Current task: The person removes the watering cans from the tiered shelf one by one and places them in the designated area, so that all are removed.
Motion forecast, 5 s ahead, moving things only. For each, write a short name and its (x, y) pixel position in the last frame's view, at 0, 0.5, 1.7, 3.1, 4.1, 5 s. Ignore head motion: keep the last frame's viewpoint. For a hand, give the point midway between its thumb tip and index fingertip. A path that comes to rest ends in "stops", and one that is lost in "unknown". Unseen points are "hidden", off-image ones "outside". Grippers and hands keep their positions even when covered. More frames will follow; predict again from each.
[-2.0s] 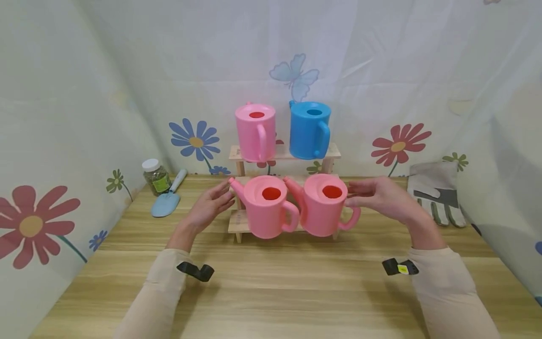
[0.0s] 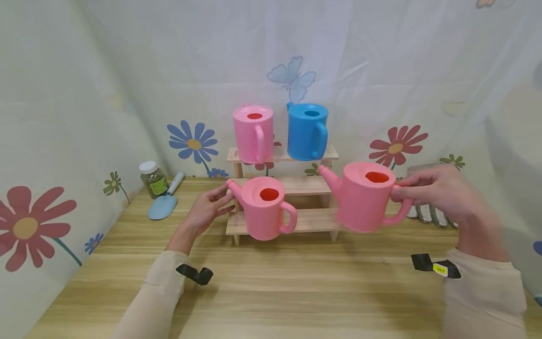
coral pink watering can: (364, 197) (384, 188) (349, 185) (345, 181) stops
right hand: (384, 191) (398, 184) (353, 182) (350, 173) (277, 207) (279, 205)

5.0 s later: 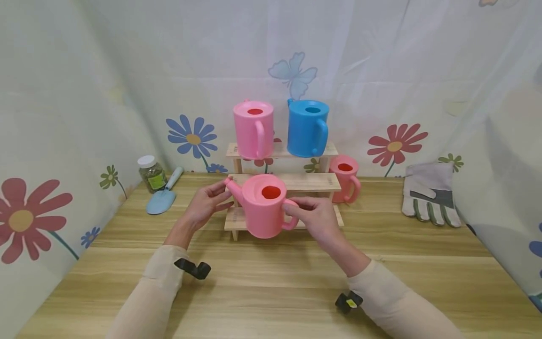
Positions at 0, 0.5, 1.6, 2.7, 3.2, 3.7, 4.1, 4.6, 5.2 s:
coral pink watering can: (265, 205) (272, 200) (396, 152) (374, 181) (372, 182) (370, 190) stops
right hand: (279, 201) (290, 195) (413, 154) (378, 181) (375, 182) (381, 174) (378, 162) (353, 161) (340, 155)

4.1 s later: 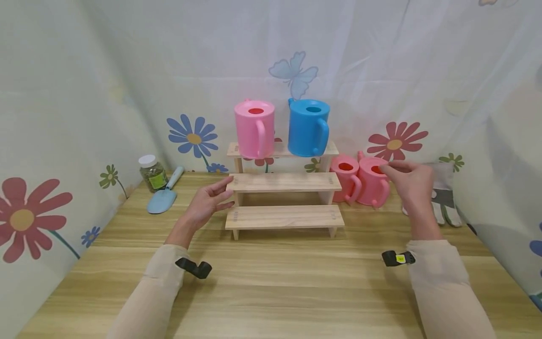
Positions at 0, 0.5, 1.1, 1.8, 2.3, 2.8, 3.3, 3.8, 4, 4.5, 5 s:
blue watering can: (308, 127) (308, 127) (308, 127) (308, 127) (308, 127) (309, 127) (320, 124) (346, 133) (352, 145) (361, 171) (375, 188)
right hand: (378, 161) (354, 160) (341, 154) (325, 123) (313, 119) (315, 123) (330, 121) (360, 131) (366, 147) (377, 175) (393, 186)

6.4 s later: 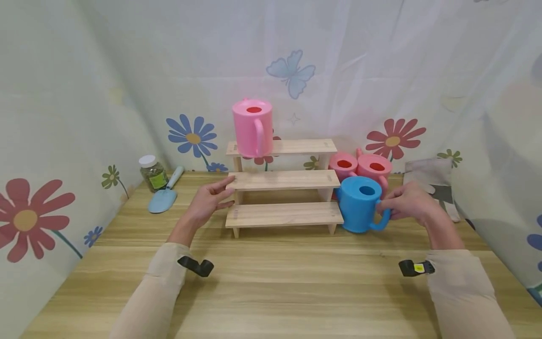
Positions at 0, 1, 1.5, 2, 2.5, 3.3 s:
right hand: (368, 206) (372, 179) (346, 170) (290, 145) (250, 128) (253, 123)

